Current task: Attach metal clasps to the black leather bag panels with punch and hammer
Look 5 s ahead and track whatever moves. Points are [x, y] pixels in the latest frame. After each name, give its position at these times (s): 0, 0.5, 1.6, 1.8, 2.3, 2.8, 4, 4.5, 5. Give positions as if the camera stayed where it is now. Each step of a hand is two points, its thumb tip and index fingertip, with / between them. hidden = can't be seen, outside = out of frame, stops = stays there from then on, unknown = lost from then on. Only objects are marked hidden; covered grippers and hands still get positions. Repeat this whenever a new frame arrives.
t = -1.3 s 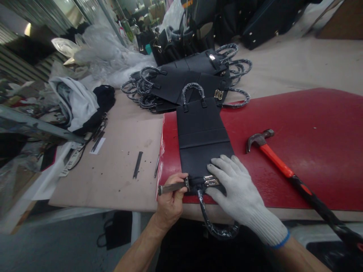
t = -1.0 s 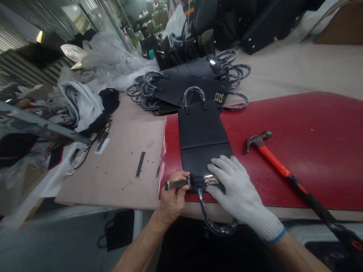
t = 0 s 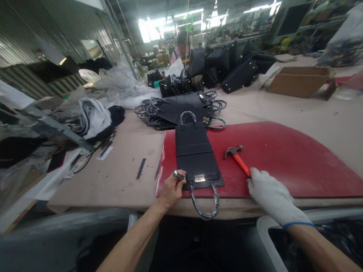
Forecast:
claw hammer with orange and black handle: [247, 172] [253, 167] [232, 168] [227, 168] [264, 177] stops
two-pronged metal punch: [179, 175] [180, 174] [185, 171] [185, 171] [183, 178] [180, 167] [196, 177] [197, 176] [197, 181]
left hand: [182, 179]/[185, 176] [182, 179]/[185, 175] [185, 179]/[188, 177] [185, 179]/[188, 176] [185, 181]/[189, 177] [189, 170]/[190, 168] [203, 179]/[205, 176] [204, 178]/[206, 176] [203, 181]/[208, 180]

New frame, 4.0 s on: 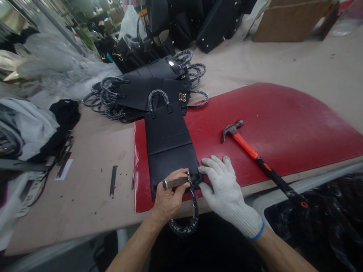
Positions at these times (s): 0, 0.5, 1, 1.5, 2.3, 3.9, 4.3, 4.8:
claw hammer with orange and black handle: [258, 159] [258, 159] [258, 159] [258, 159] [252, 152] [264, 192] [256, 155] [245, 160]
two-pronged metal punch: [177, 181] [178, 181] [179, 187] [180, 183] [187, 177] [194, 178] [193, 179] [169, 170]
left hand: [186, 181]/[188, 178] [187, 181]/[189, 177] [187, 184]/[192, 183] [186, 182]/[193, 182] [193, 180]/[196, 177] [193, 180]/[196, 181] [194, 181]/[196, 181] [183, 171]/[188, 168]
right hand: [206, 182]/[199, 171] [205, 182]/[199, 171] [203, 179]/[201, 166] [202, 178]/[200, 165] [249, 161]/[255, 150] [262, 208]/[276, 210] [258, 160]/[257, 156] [196, 180]/[188, 166]

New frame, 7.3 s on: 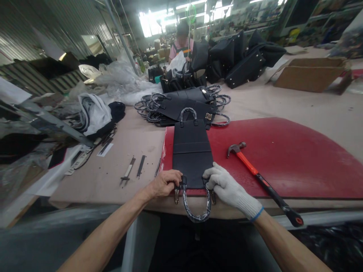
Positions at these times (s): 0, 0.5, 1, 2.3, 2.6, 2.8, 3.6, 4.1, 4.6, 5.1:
flat dark metal punch: [141, 166] [141, 166] [141, 166] [140, 162] [145, 161] [162, 163] [183, 176] [185, 177] [186, 180] [188, 176]
black strap with metal clasp: [177, 195] [188, 199] [186, 198] [187, 199] [187, 199] [187, 199] hidden hidden hidden hidden
left hand: [172, 184]/[178, 189] [180, 195]/[190, 191] [179, 189]/[188, 190] [143, 166]/[139, 167] [146, 162]/[144, 163] [166, 165]/[164, 162] [188, 180]/[190, 175] [190, 181]/[190, 176] [190, 182]/[192, 178] [191, 179]/[194, 177]
right hand: [216, 186]/[210, 190] [209, 189]/[202, 172] [205, 187]/[203, 169] [205, 190]/[202, 170] [205, 190]/[202, 170] unknown

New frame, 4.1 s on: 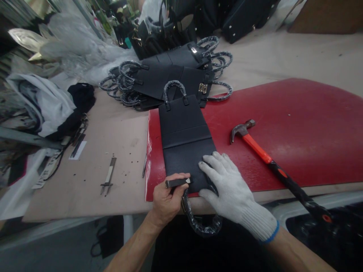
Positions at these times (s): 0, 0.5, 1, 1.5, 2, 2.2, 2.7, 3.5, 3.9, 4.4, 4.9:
claw hammer with orange and black handle: [271, 162] [271, 162] [271, 162] [271, 162] [288, 173] [307, 179] [282, 216] [273, 166] [271, 168] stops
flat dark metal punch: [178, 182] [179, 187] [181, 181] [186, 179] [186, 180] [187, 180] [187, 180] [188, 180] [187, 184] [181, 186] [177, 181]
left hand: [184, 183]/[184, 177] [185, 185]/[187, 181] [186, 181]/[190, 178] [189, 180]/[194, 177] [192, 180]/[196, 178] [191, 180]/[196, 178] [191, 179]/[195, 176] [191, 179]/[195, 177] [192, 181]/[194, 179] [187, 183]/[190, 179] [183, 182]/[186, 178]
right hand: [206, 187]/[200, 164] [206, 188]/[200, 165] [206, 188]/[200, 165] [255, 164]/[262, 150] [291, 182]/[285, 168] [299, 179]/[288, 174] [295, 249]/[303, 249] [273, 176]/[278, 179] [228, 180]/[225, 163] [213, 185]/[208, 167] [210, 187]/[206, 166]

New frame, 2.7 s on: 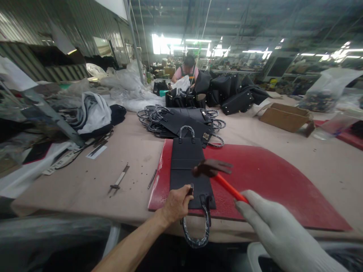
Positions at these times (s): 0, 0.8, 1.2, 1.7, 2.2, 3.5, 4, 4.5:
claw hammer with orange and black handle: [238, 196] [245, 196] [244, 201] [244, 201] [244, 201] [244, 201] [245, 202] [259, 199]
flat dark metal punch: [191, 189] [191, 190] [189, 190] [184, 194] [181, 192] [188, 194] [193, 192] [195, 189]
right hand: [239, 199]/[245, 212] [243, 200]/[247, 205] [216, 201]/[215, 188] [205, 203]/[203, 188] [202, 205]/[201, 188] [202, 206]/[202, 189] [247, 209]/[249, 199] [256, 217]/[248, 211]

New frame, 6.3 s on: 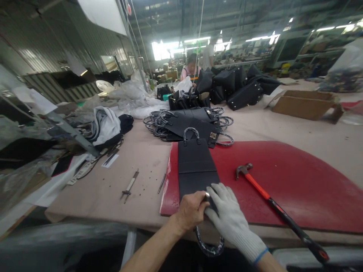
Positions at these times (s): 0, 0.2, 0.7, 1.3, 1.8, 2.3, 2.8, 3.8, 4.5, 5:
claw hammer with orange and black handle: [269, 199] [269, 199] [269, 199] [269, 199] [269, 199] [269, 199] [269, 199] [269, 199] [279, 201] [249, 207]
flat dark metal punch: [206, 196] [189, 186] [148, 174] [149, 181] stops
thin round hole punch: [162, 184] [162, 184] [162, 184] [162, 177] [165, 180] [194, 189] [195, 190] [198, 192] [201, 195] [201, 194]
left hand: [206, 204]/[209, 204] [193, 191]/[194, 191] [148, 181]/[148, 179] [161, 182]/[160, 184] [165, 176]/[161, 175] [196, 190]/[196, 190] [196, 189]/[195, 190] [200, 195]/[202, 198] [202, 197]/[204, 201] [203, 197]/[205, 201]
right hand: [213, 205]/[209, 188] [210, 207]/[207, 189] [207, 205]/[206, 188] [207, 209]/[206, 189] [206, 208]/[206, 188] [206, 209]/[206, 189] [205, 210]/[206, 189] [243, 197]/[245, 186] [274, 203]/[268, 204] [249, 212]/[253, 224]

